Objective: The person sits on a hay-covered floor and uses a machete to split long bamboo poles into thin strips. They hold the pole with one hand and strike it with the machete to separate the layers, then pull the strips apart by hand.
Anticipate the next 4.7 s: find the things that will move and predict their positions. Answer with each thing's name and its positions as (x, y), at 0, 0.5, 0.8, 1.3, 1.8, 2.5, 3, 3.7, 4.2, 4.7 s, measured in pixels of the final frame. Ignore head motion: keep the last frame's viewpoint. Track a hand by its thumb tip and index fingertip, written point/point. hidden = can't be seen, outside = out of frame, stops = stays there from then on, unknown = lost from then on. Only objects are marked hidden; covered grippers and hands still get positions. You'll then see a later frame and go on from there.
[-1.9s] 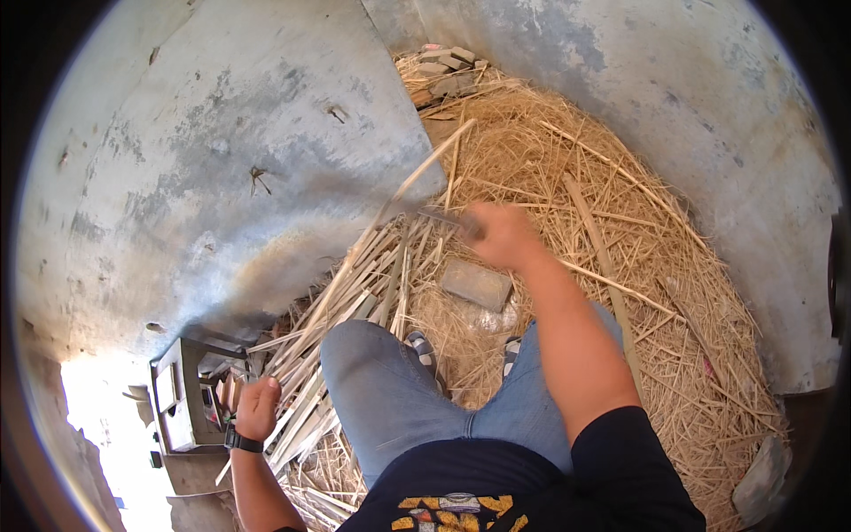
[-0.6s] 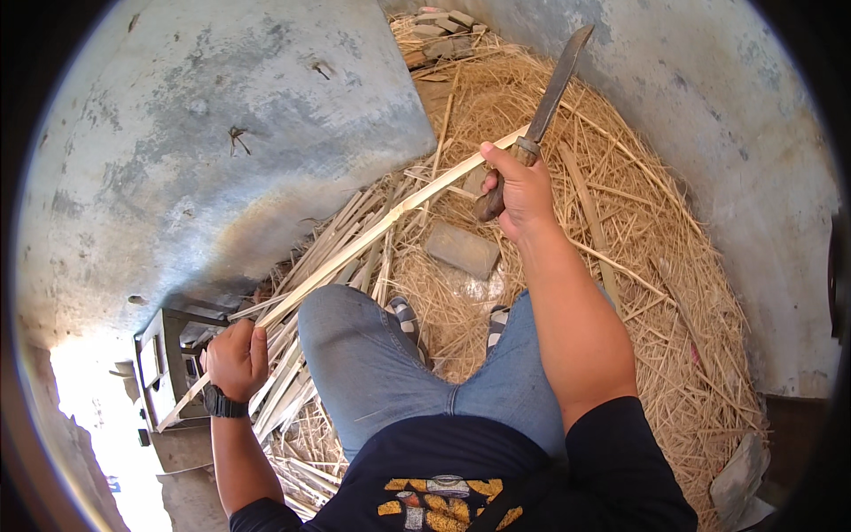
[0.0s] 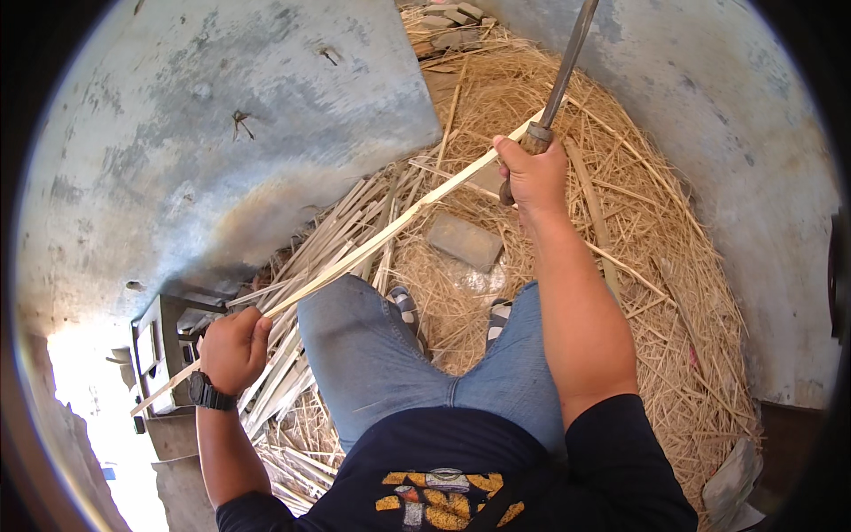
machete with wooden handle: (558, 90) (561, 97) (566, 103) (549, 114) (519, 79) (571, 127) (554, 129) (544, 121) (457, 127) (482, 128)
thin pale bamboo strip: (366, 247) (277, 252) (266, 335) (279, 482) hidden hidden hidden hidden hidden hidden
long tan bamboo slat: hidden (367, 250) (367, 250) (367, 250) (367, 250) (357, 271) (321, 268) (229, 251) (287, 170) (302, 138)
left hand: (266, 320)/(254, 332) (235, 327)/(233, 346) (262, 414)/(266, 426) (311, 515)/(316, 520) (320, 423)/(327, 429) (354, 388)/(343, 386) (282, 372)/(276, 367) (151, 290)/(150, 281) (141, 165)/(145, 156) (155, 82)/(175, 57)
right hand: (496, 136)/(517, 136) (517, 126)/(531, 135) (531, 124)/(540, 135) (521, 136)/(533, 142) (504, 105)/(518, 117) (552, 147)/(561, 157) (535, 155)/(550, 162) (524, 164)/(538, 170) (428, 192)/(449, 181) (457, 184)/(475, 177)

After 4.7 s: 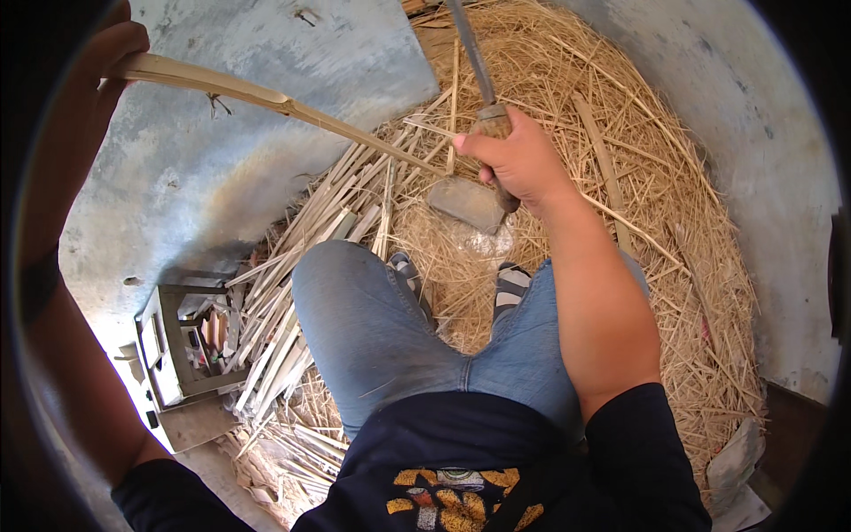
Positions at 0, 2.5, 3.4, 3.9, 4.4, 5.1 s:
machete with wooden handle: (481, 77) (396, 171) (367, 155) (393, 187) (399, 197) (423, 208)
long tan bamboo slat: (286, 105) hidden hidden hidden (247, 174) (246, 201)
right hand: (455, 141)/(476, 134) (413, 223)/(426, 213) (389, 221)/(400, 208) (423, 242)/(432, 228) (425, 244)/(431, 230) (421, 237)/(428, 226)

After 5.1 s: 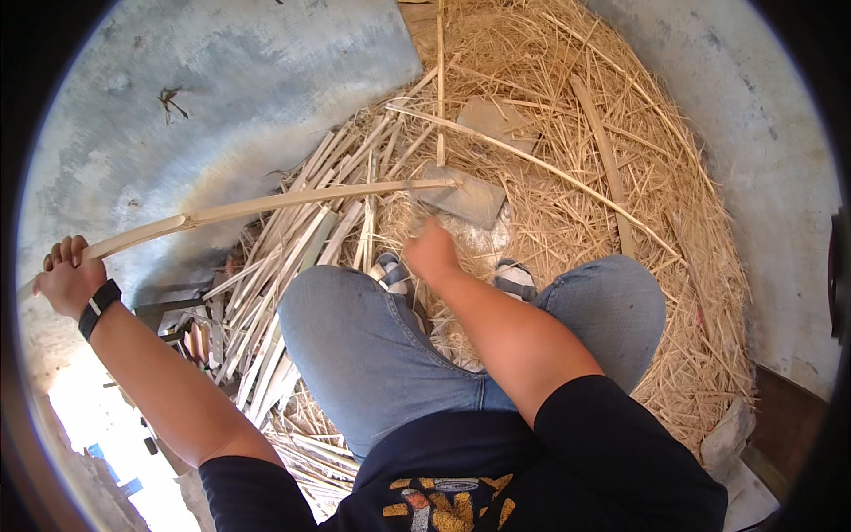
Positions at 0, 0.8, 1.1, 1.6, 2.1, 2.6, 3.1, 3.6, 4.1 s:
machete with wooden handle: (414, 206) (432, 206) (309, 227) (303, 185) (247, 158) (252, 102) (271, 96) (230, 159) (210, 105)
long tan bamboo slat: (213, 214) (210, 243) (213, 251) (194, 202) (197, 141) (210, 105) (221, 98) (186, 144) (167, 112)
left hand: (35, 269)/(53, 260) (51, 314)/(68, 301) (57, 319)/(72, 310) unknown
right hand: (413, 240)/(420, 226) (432, 250)/(441, 239) (370, 259)/(371, 242) (345, 233)/(351, 214) (309, 231)/(312, 207) (308, 206)/(310, 174) (323, 193)/(330, 155) (304, 238)/(301, 206) (272, 210)/(286, 174)

